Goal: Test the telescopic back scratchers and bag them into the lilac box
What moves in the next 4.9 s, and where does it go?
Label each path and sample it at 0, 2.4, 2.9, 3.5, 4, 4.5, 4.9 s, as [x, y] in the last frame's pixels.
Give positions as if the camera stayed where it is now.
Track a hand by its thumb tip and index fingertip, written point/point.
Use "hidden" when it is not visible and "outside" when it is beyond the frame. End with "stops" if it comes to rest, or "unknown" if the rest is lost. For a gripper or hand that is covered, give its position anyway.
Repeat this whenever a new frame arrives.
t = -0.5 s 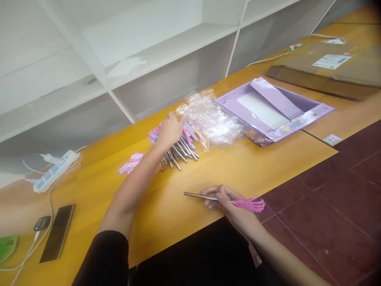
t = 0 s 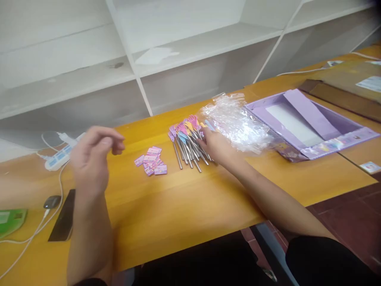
black smartphone: [64, 215] [64, 215] [64, 215] [64, 215] [64, 215] [70, 211] [85, 203]
left hand: [114, 137]/[123, 137] [177, 180]/[183, 164] unknown
right hand: [200, 139]/[200, 133] [166, 180]/[159, 174] [169, 179]/[157, 171] [172, 178]/[161, 171] [170, 202]/[157, 194] [177, 226]/[175, 238] [187, 211]/[188, 225]

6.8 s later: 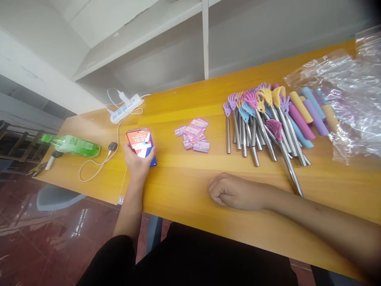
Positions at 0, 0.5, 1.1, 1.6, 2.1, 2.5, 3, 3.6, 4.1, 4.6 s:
pink-claw telescopic back scratcher: [286, 157] [286, 157] [286, 157] [286, 157] [286, 157] [282, 154] [315, 153] [210, 154] [214, 158] [204, 152]
black smartphone: [141, 149] [143, 151] [125, 151] [121, 153] stops
pink handle sleeve: [301, 122] [301, 122] [301, 122] [301, 122] [301, 122] [301, 122] hidden hidden [294, 110] [225, 150]
left hand: [154, 147]/[134, 142] [151, 150]/[142, 146] [135, 150]/[132, 142] [155, 148]/[156, 149] [151, 146]/[151, 145] [153, 152]/[156, 150] [154, 150]/[154, 154] [217, 162]/[216, 172] [220, 171]/[220, 175] [205, 158]/[209, 171]
right hand: [228, 199]/[231, 207] [219, 196]/[218, 204] [218, 195]/[216, 203] [216, 195]/[217, 202] [215, 196]/[214, 202] [271, 130]/[271, 133] [312, 101]/[330, 120] [300, 99]/[304, 115] [296, 121]/[312, 134] [224, 156]/[231, 165]

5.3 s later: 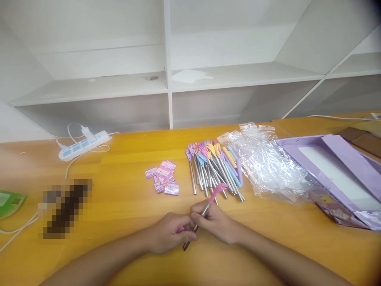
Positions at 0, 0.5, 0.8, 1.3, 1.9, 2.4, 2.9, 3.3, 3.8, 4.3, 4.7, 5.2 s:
pink-claw telescopic back scratcher: [204, 214] [233, 191] [229, 202] [229, 200] [233, 204] [215, 193] [211, 193] [206, 197] [198, 203] [206, 201] [202, 202] [189, 158]
pink handle sleeve: [180, 230] [186, 208] [180, 206] [178, 207] [178, 209] [178, 205] [177, 204] [176, 204] [175, 207] [180, 208] [181, 211] [168, 160]
left hand: [198, 237]/[188, 236] [186, 207]/[188, 206] [187, 206]/[190, 203] [186, 208]/[189, 206] [187, 212]/[190, 209] [185, 207]/[185, 202] [174, 200]/[176, 204] [173, 198]/[175, 204] [172, 202]/[175, 208] [180, 208]/[183, 206] [186, 213]/[190, 207] [171, 168]/[172, 163]
right hand: [189, 215]/[204, 224] [224, 186]/[224, 196] [219, 195]/[212, 204] [220, 193]/[213, 201] [218, 201]/[213, 209] [229, 190]/[223, 182] [219, 190]/[222, 186] [213, 200]/[215, 191] [204, 214]/[206, 200] [213, 205]/[211, 194] [210, 200]/[209, 188] [207, 160]/[202, 158]

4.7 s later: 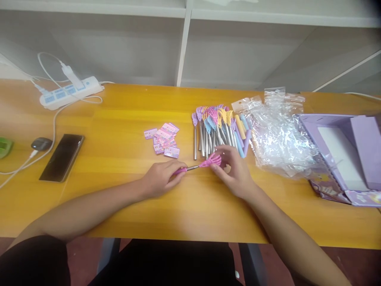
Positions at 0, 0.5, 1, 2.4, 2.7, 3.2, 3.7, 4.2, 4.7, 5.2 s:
pink-claw telescopic back scratcher: [199, 166] [206, 109] [222, 94] [224, 141] [221, 136] [219, 111] [224, 113] [226, 112] [226, 79] [253, 18]
pink handle sleeve: [177, 172] [175, 110] hidden hidden hidden hidden hidden hidden hidden hidden
left hand: [182, 174]/[187, 170] [180, 117]/[179, 114] [176, 104]/[187, 96] [172, 121]/[169, 123] [191, 141]/[195, 141] [189, 119]/[204, 110] [193, 120]/[207, 102] [188, 117]/[196, 108] [162, 77]/[166, 79] [51, 16]/[63, 18]
right hand: [210, 165]/[211, 154] [232, 113]/[227, 108] [243, 96]/[243, 102] [238, 146]/[245, 147] [231, 137]/[225, 141] [240, 107]/[238, 131] [250, 115]/[232, 113] [251, 113]/[246, 119] [276, 71]/[278, 90] outside

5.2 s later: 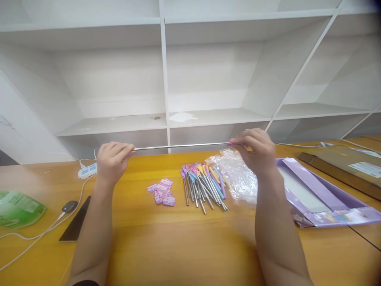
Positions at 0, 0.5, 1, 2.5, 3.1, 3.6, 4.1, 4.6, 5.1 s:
pink-claw telescopic back scratcher: [184, 145] [192, 142] [192, 137] [181, 141] [182, 148] [178, 162] stops
pink handle sleeve: hidden hidden [97, 148] [116, 151] [141, 155] [162, 164] [159, 163] [161, 164] [163, 164]
left hand: [130, 149]/[132, 149] [117, 149]/[118, 148] [109, 146]/[98, 148] [122, 148]/[119, 153] [148, 153]/[145, 155] [170, 164]/[164, 165] [164, 166]/[160, 161] [165, 167]/[165, 162] [165, 165]/[164, 165]
right hand: [231, 142]/[234, 144] [267, 136]/[267, 139] [275, 130]/[274, 129] [237, 138]/[234, 137] [213, 147]/[209, 144] [182, 168]/[177, 163] [186, 167]/[185, 167] [185, 164]/[185, 165] [186, 162]/[190, 167]

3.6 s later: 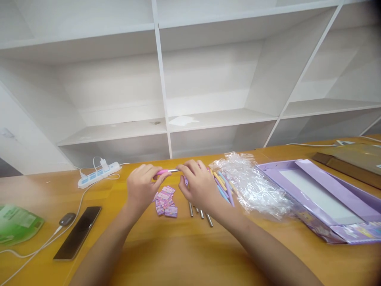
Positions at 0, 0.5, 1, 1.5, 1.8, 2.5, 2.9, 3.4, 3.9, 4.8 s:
pink-claw telescopic back scratcher: [177, 170] [177, 171] [179, 171] [179, 172] [179, 163] [182, 149] [192, 147] [189, 145] [187, 145] [185, 154]
pink handle sleeve: [161, 172] [157, 171] [159, 173] [162, 173] [142, 167] hidden hidden hidden hidden hidden
left hand: [169, 172]/[163, 174] [163, 174]/[158, 169] [164, 176]/[164, 170] [163, 174]/[162, 174] [146, 166]/[157, 162] [113, 155]/[126, 154] [116, 155]/[127, 154] [111, 156]/[121, 152] [104, 157]/[117, 153] [139, 164]/[145, 161]
right hand: [182, 177]/[176, 171] [187, 176]/[185, 175] [185, 173]/[186, 174] [186, 171]/[191, 176] [199, 160]/[204, 164] [238, 144]/[241, 144] [258, 141]/[261, 141] [258, 137]/[258, 139] [257, 138]/[256, 141] [227, 146]/[224, 147]

